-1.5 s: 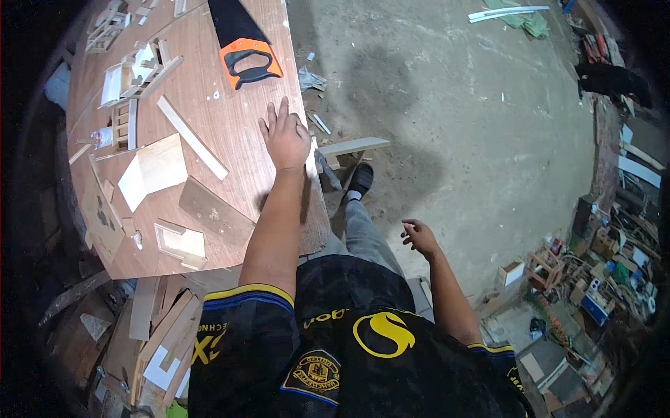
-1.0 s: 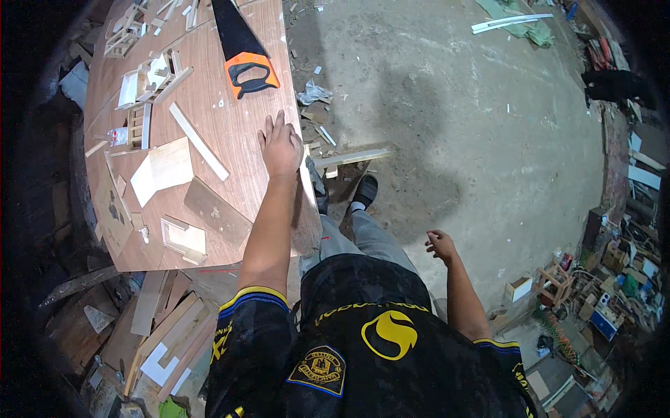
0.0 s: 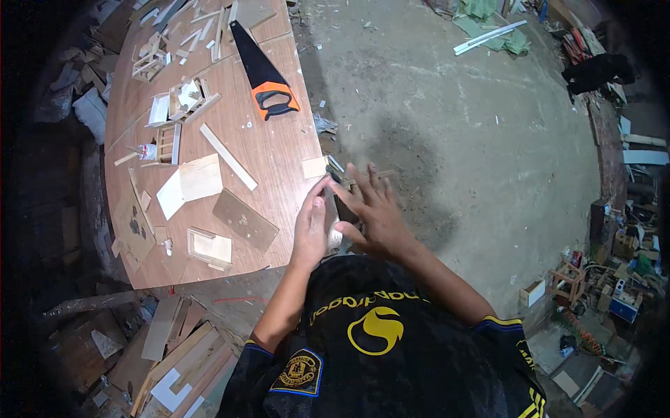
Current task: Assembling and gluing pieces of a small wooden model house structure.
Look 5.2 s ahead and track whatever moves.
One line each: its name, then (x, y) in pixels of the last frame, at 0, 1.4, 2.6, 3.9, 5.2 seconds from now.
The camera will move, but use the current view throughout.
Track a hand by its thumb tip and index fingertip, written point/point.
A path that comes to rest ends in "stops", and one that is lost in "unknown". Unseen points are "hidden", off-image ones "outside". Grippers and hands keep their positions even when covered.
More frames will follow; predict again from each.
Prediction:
left hand: (318, 197)/(326, 181) (295, 262)/(314, 297) (309, 244)/(307, 260) (396, 341)/(408, 300) (242, 213)/(287, 225)
right hand: (337, 228)/(336, 187) (306, 328)/(290, 289) (314, 251)/(321, 245) (290, 221)/(295, 210) (265, 259)/(264, 216)

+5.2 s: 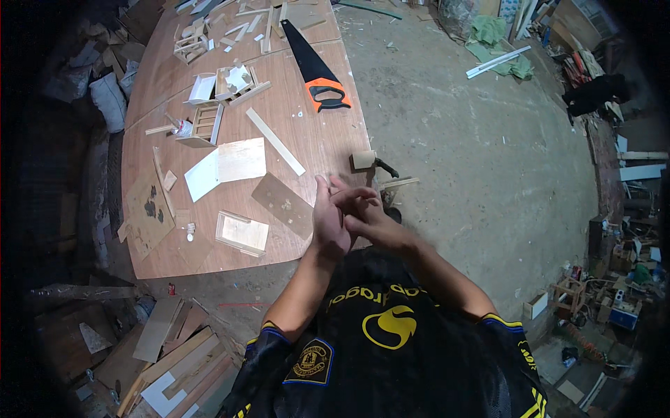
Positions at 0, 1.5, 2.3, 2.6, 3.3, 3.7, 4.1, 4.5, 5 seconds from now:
small dark narrow-bladed hand saw: (386, 167) (386, 167) (386, 167) (386, 167) (381, 164) (382, 161) (380, 157) (384, 158) (378, 155)
left hand: (317, 178)/(367, 191) (405, 180)/(438, 181) (350, 224)/(347, 220) (353, 202)/(345, 191) (373, 167)/(366, 147) (370, 149)/(363, 134) (366, 144)/(360, 130) (366, 146)/(362, 138) (368, 146)/(362, 137)
right hand: (346, 220)/(337, 186) (369, 256)/(350, 240) (412, 151)/(407, 153) (392, 169)/(394, 153) (391, 171)/(386, 167) (390, 167)/(390, 167) (389, 162)/(392, 167) (393, 161)/(396, 166) (387, 157)/(391, 163)

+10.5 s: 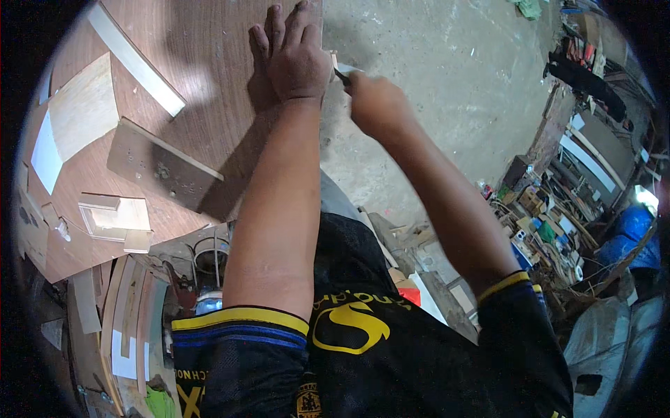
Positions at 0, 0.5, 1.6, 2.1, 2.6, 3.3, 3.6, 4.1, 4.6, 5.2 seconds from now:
small dark narrow-bladed hand saw: (343, 78) (347, 84) (345, 86) (346, 91) (344, 88) (336, 73) (332, 79) (343, 83) (344, 89) (346, 93)
left hand: (309, 35)/(307, 10) (308, 35)/(309, 19) (314, 37)/(315, 21) (314, 39)/(314, 32) (313, 35)/(314, 15) (308, 38)/(302, 30) (309, 42)/(306, 32) (315, 43)/(312, 35) (314, 53)/(312, 30) (322, 50)/(317, 17)
right hand: (357, 92)/(360, 90) (355, 98)/(359, 98) (353, 103)/(357, 102) (352, 107)/(358, 107) (353, 104)/(356, 104) (347, 91)/(349, 94) (348, 95)/(350, 99) (350, 95)/(354, 99) (345, 93)/(348, 97) (350, 107)/(356, 108)

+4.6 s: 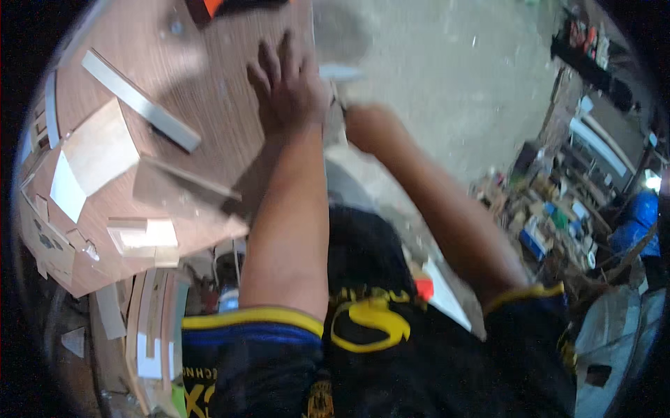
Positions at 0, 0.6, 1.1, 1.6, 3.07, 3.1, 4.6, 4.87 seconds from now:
small dark narrow-bladed hand saw: (342, 108) (344, 111) (340, 110) (340, 105) (356, 120) stops
left hand: (312, 75)/(307, 53) (318, 72)/(309, 42) (309, 67)/(309, 52) (308, 65)/(306, 48) (299, 66)/(299, 64) (297, 65)/(297, 63) (282, 58)/(274, 44) (280, 57)/(271, 39)
right hand: (343, 113)/(347, 115) (349, 125)/(356, 125) (344, 124)/(349, 124) (338, 111)/(344, 111) (364, 148)/(360, 147) (362, 147)/(359, 147) (396, 153)/(403, 148) (400, 148)/(407, 144)

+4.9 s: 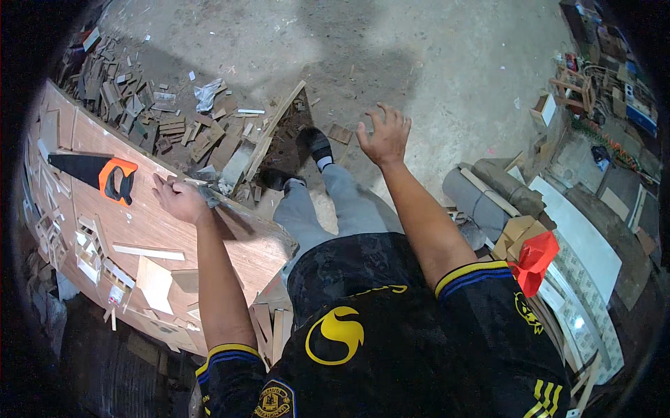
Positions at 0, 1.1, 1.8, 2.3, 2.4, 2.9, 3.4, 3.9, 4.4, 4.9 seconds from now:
right hand: (362, 127)/(370, 114) (360, 140)/(373, 118) (347, 144)/(356, 133) (374, 109)/(367, 110) (387, 109)/(379, 108) (386, 109)/(382, 111) (382, 110)/(378, 106) (379, 108)/(380, 101) (364, 84)/(357, 85) (374, 88)/(373, 105)

